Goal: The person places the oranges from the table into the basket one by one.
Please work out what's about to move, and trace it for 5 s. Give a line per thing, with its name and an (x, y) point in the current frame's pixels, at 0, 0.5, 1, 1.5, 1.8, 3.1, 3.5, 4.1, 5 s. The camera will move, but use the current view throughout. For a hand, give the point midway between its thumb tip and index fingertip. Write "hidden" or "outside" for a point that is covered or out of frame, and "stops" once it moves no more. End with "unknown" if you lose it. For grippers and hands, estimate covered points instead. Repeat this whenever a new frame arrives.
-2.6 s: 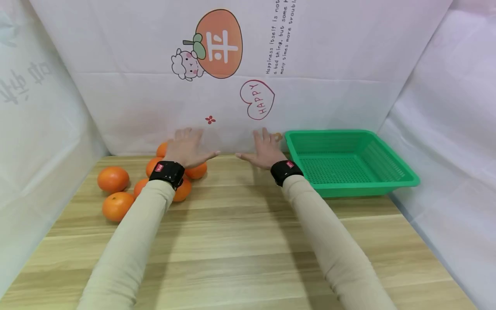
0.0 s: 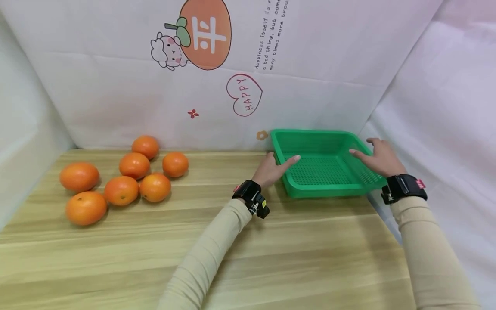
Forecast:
green plastic basket: (326, 163) (326, 163) (326, 162) (325, 162) (322, 162) (301, 162) (293, 163) (283, 163) (267, 163)
left hand: (293, 156) (295, 157) (300, 163) (298, 163) (295, 162) (272, 163) (259, 163) (247, 164) (227, 168)
right hand: (366, 145) (383, 160) (382, 168) (377, 188) (375, 188) unknown

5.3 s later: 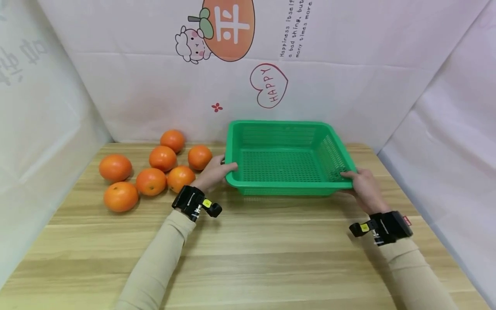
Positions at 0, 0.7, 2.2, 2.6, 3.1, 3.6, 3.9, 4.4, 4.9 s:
green plastic basket: (286, 158) (276, 158) (271, 158) stops
left hand: (242, 162) (233, 163) (226, 162) (229, 161) (227, 161) (216, 150) (200, 138) (169, 142) (146, 163)
right hand: (345, 169) (335, 166) (330, 161) (327, 154) (323, 162) stops

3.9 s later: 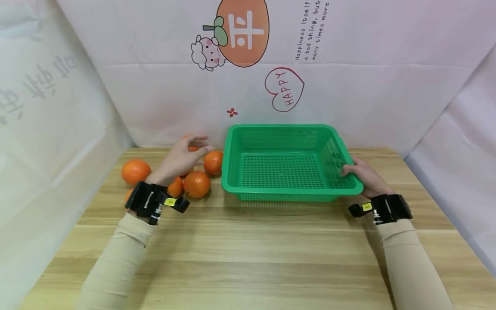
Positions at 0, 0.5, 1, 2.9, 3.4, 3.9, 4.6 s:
left hand: (215, 144) (185, 148) (164, 168) unknown

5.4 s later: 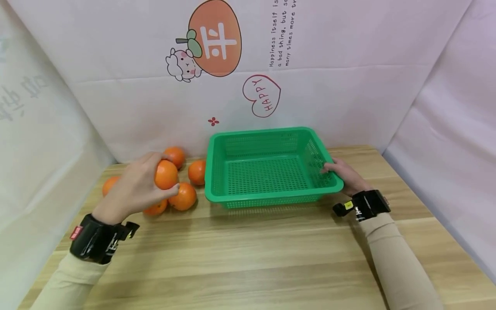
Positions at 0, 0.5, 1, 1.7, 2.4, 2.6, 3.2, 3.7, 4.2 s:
orange: (161, 176) (195, 158) (207, 157) (222, 156) (237, 153) (242, 152) (257, 151) (263, 149) (274, 148)
left hand: (179, 175) (213, 161) (223, 158) (237, 158) (251, 155) (255, 154) (270, 155) (275, 155) (285, 152)

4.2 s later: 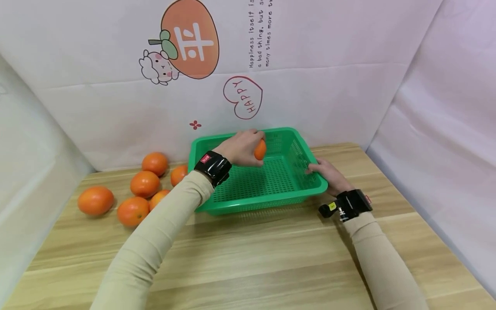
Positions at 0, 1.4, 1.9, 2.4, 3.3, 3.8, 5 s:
orange: (257, 150) (274, 154) (274, 156) (277, 158) (278, 157) (273, 158) (273, 158)
left hand: (268, 154) (285, 156) (286, 157) (288, 158) (291, 155) (286, 147) (261, 141)

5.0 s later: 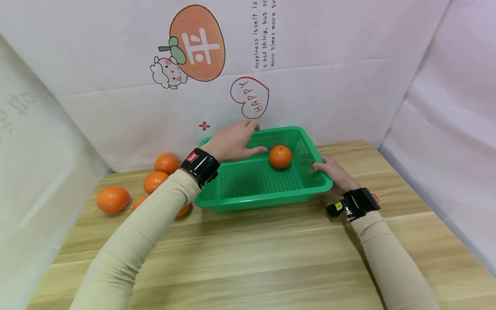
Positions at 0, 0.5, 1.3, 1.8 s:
left hand: (268, 140) (242, 135) (200, 143) (169, 176)

